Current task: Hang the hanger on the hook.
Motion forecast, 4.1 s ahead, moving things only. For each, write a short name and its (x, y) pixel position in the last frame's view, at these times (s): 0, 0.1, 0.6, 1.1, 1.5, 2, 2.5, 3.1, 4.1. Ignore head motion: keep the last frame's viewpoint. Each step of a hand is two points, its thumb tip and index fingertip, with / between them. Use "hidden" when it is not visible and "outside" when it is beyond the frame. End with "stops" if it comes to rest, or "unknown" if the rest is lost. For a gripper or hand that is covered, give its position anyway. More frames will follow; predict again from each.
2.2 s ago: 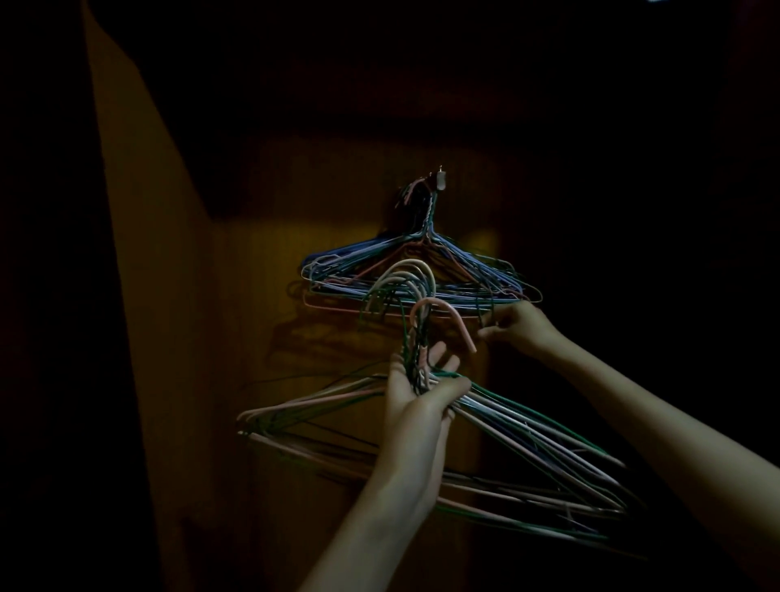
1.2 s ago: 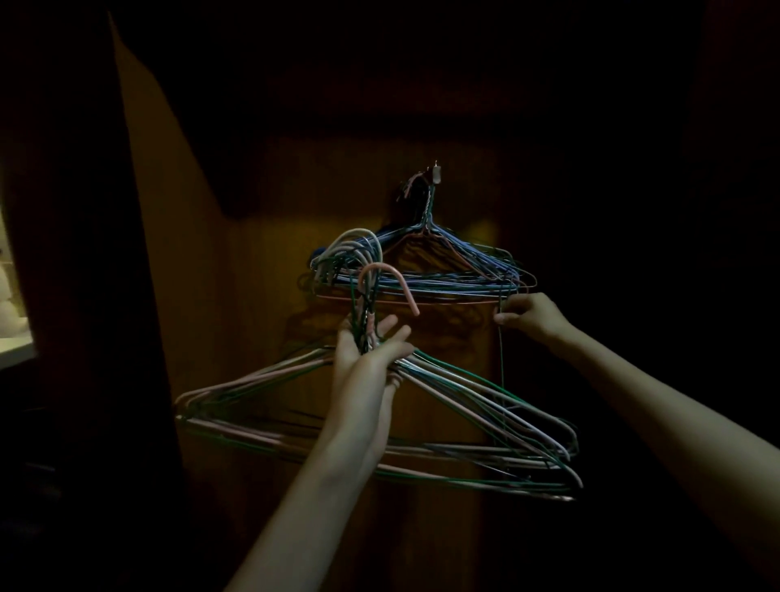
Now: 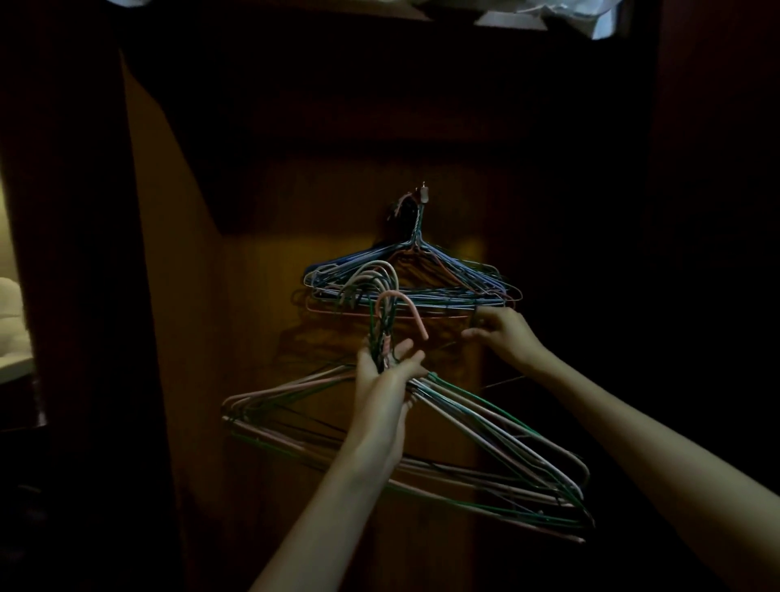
bunch of assorted hangers: (402, 421) (403, 419) (406, 410) (403, 371) (405, 327) (394, 308) (385, 321) (365, 346) (380, 362)
dark green wire hanger: (469, 372) (460, 367) (416, 364) (422, 344) (434, 273) (421, 272) (420, 276) hidden hidden
pink plastic hanger: (396, 430) (397, 428) (403, 419) (400, 380) (399, 333) (393, 312) (383, 325) (364, 353) (375, 368)
left hand: (421, 370)/(389, 330) (424, 371)/(390, 330) (426, 361)/(376, 330) (423, 333)/(381, 306) (417, 291)/(372, 276) (414, 270)/(373, 254) (400, 287)/(358, 267) (383, 314)/(349, 283) (388, 322)/(360, 291)
right hand: (460, 334)/(461, 332) (450, 323)/(454, 322) (418, 331)/(417, 333) (467, 325)/(471, 327) (472, 254)/(471, 256) (454, 252)/(454, 253) (450, 262)/(453, 252) (405, 316)/(406, 322) (405, 326)/(400, 326)

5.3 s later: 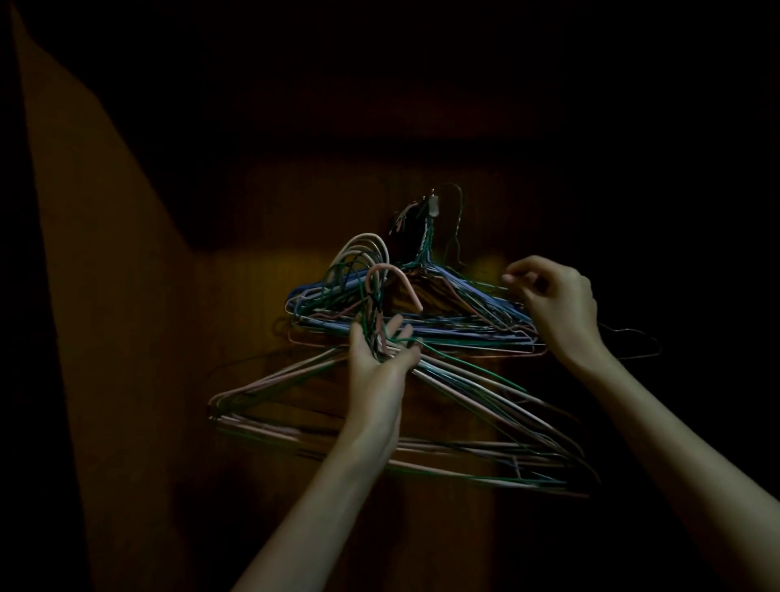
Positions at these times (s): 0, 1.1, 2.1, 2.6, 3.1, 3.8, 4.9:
bunch of assorted hangers: (394, 399) (378, 371) (356, 451) (360, 429) (374, 377) (381, 368) (370, 408)
thin dark wire hanger: (469, 311) (430, 308) hidden hidden hidden hidden hidden
green coated hanger: hidden hidden (377, 430) (415, 363) (442, 306) (433, 307) (423, 311)
pink plastic hanger: (388, 406) (375, 378) (353, 461) (357, 438) (371, 383) (379, 372) (366, 417)
left hand: (415, 353)/(364, 307) (399, 329)/(353, 290) (390, 399)/(339, 344) (392, 378)/(343, 323) (399, 330)/(348, 292) (399, 326)/(356, 290) (395, 365)/(352, 322)
right hand: (506, 276)/(503, 272) (465, 279)/(464, 276) (418, 383)/(416, 393) (472, 320)/(467, 323) (485, 268)/(483, 268) (464, 275)/(465, 277) (415, 357)/(409, 358)

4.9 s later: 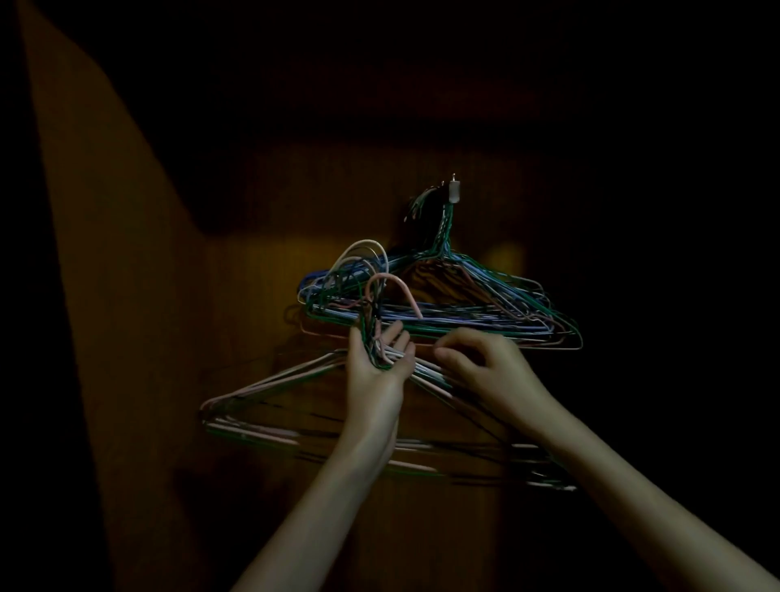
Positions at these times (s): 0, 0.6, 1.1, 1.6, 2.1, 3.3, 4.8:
bunch of assorted hangers: (384, 400) (381, 436) (389, 407) (390, 348) (384, 338) (365, 383) (374, 341)
thin pale wire hanger: (396, 397) (406, 393) (460, 342) (465, 298) (451, 297) hidden hidden
white coated hanger: hidden hidden hidden hidden hidden (375, 376) (445, 299)
pink plastic hanger: (380, 409) (376, 446) (386, 414) (394, 353) (387, 345) (368, 390) (380, 346)
left hand: (411, 357)/(367, 312) (411, 387)/(359, 330) (417, 352)/(364, 299) (429, 298)/(390, 245) (417, 294)/(380, 246) (399, 329)/(350, 280) (411, 295)/(374, 251)
right hand: (432, 349)/(426, 350) (452, 362)/(447, 363) (507, 307)/(500, 302) (504, 260)/(493, 255) (478, 267)/(475, 269) (416, 339)/(410, 336) (476, 267)/(470, 265)

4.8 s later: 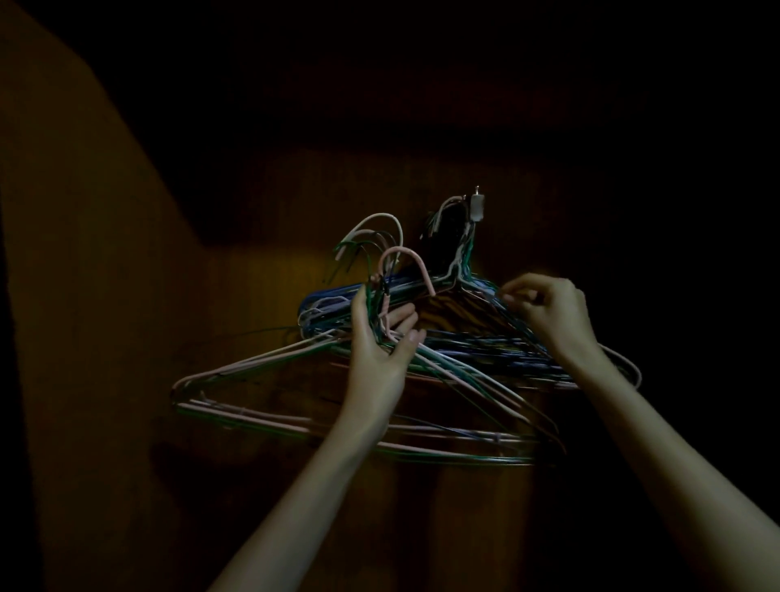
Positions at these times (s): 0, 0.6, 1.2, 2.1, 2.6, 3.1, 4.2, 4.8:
bunch of assorted hangers: (372, 385) (377, 388) (373, 421) (399, 457) (434, 465) (392, 460) (378, 456) (387, 514)
white coated hanger: (378, 372) (383, 378) (387, 408) (433, 400) (438, 377) (482, 341) (466, 349) (466, 349)
pale pink hanger with small hooks: hidden hidden hidden (409, 448) (439, 451) (392, 445) (386, 444) (426, 462)
pink plastic hanger: (378, 391) (383, 395) (379, 427) (406, 465) (437, 469) (398, 462) (381, 459) (397, 512)
left hand: (419, 329)/(377, 274) (424, 336)/(382, 279) (427, 356)/(372, 295) (455, 391)/(407, 316) (487, 397)/(435, 326) (456, 374)/(405, 306) (435, 369)/(363, 311) (451, 413)/(395, 329)
right hand: (502, 296)/(494, 294) (506, 304)/(497, 299) (459, 374)/(448, 366) (496, 364)/(488, 364) (498, 342)/(491, 343) (553, 294)/(545, 296) (492, 344)/(487, 343) (498, 404)/(495, 419)

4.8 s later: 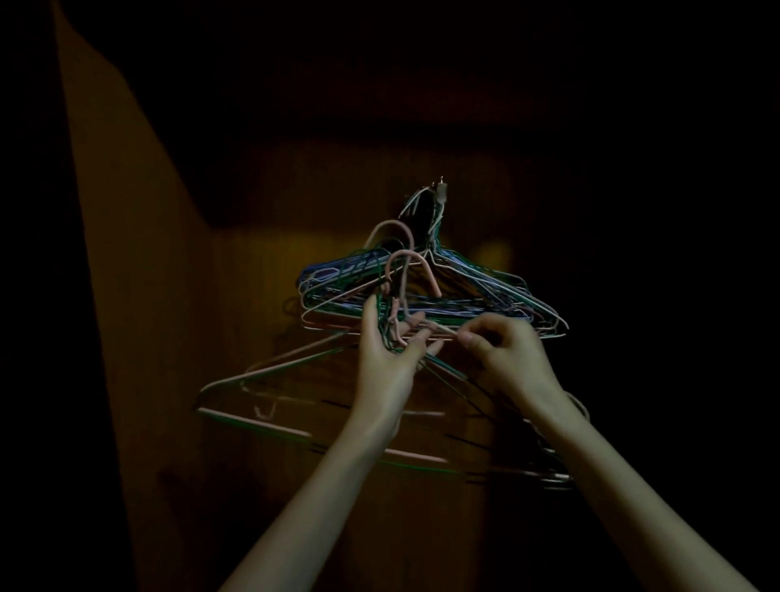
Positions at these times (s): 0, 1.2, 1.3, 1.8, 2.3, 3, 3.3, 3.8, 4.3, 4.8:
bunch of assorted hangers: (384, 400) (379, 345) (380, 345) (379, 350) (400, 358) (386, 358) (386, 351) (382, 345) (387, 347) (392, 349)
pale pink hanger with small hooks: (408, 369) (436, 300) stops
thin dark wire hanger: hidden hidden hidden hidden (405, 350) (430, 310) (453, 286) (440, 287) (437, 291) hidden
pink plastic hanger: (390, 399) (383, 343) (382, 344) (381, 348) (400, 356) (392, 358) (391, 345) (387, 340) (392, 342) (397, 346)
left hand: (424, 334)/(384, 282) (406, 291)/(379, 249) (407, 292)/(379, 250) (406, 295)/(369, 255) (422, 302)/(379, 263) (422, 302)/(387, 256) (417, 292)/(387, 245) (413, 286)/(386, 242) (419, 288)/(395, 246) (425, 290)/(392, 250)
right hand: (456, 331)/(453, 338) (486, 267)/(471, 264) (487, 267)/(471, 263) (472, 276)/(471, 262) (437, 318)/(432, 317) (480, 284)/(476, 284) (510, 254)/(487, 246) (489, 256)/(471, 252) (487, 265)/(472, 260) (460, 295)/(451, 287)

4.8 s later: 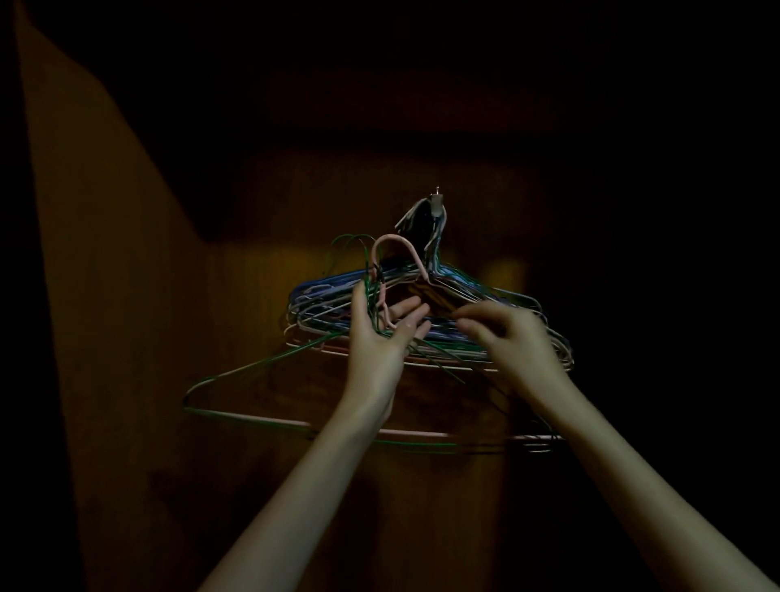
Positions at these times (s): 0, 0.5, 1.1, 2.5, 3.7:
bunch of assorted hangers: (374, 382) (384, 386) (369, 394) outside (357, 429)
pink plastic hanger: (380, 378) (391, 383) (423, 357) outside (441, 367)
left hand: (414, 315)/(378, 268) (427, 326)/(384, 274) (409, 328)/(366, 273) outside/(469, 500) (431, 352)/(387, 279)
right hand: (456, 321)/(447, 311) (432, 344)/(432, 346) (468, 327)/(464, 331) (545, 559)/(532, 548) (506, 342)/(507, 345)

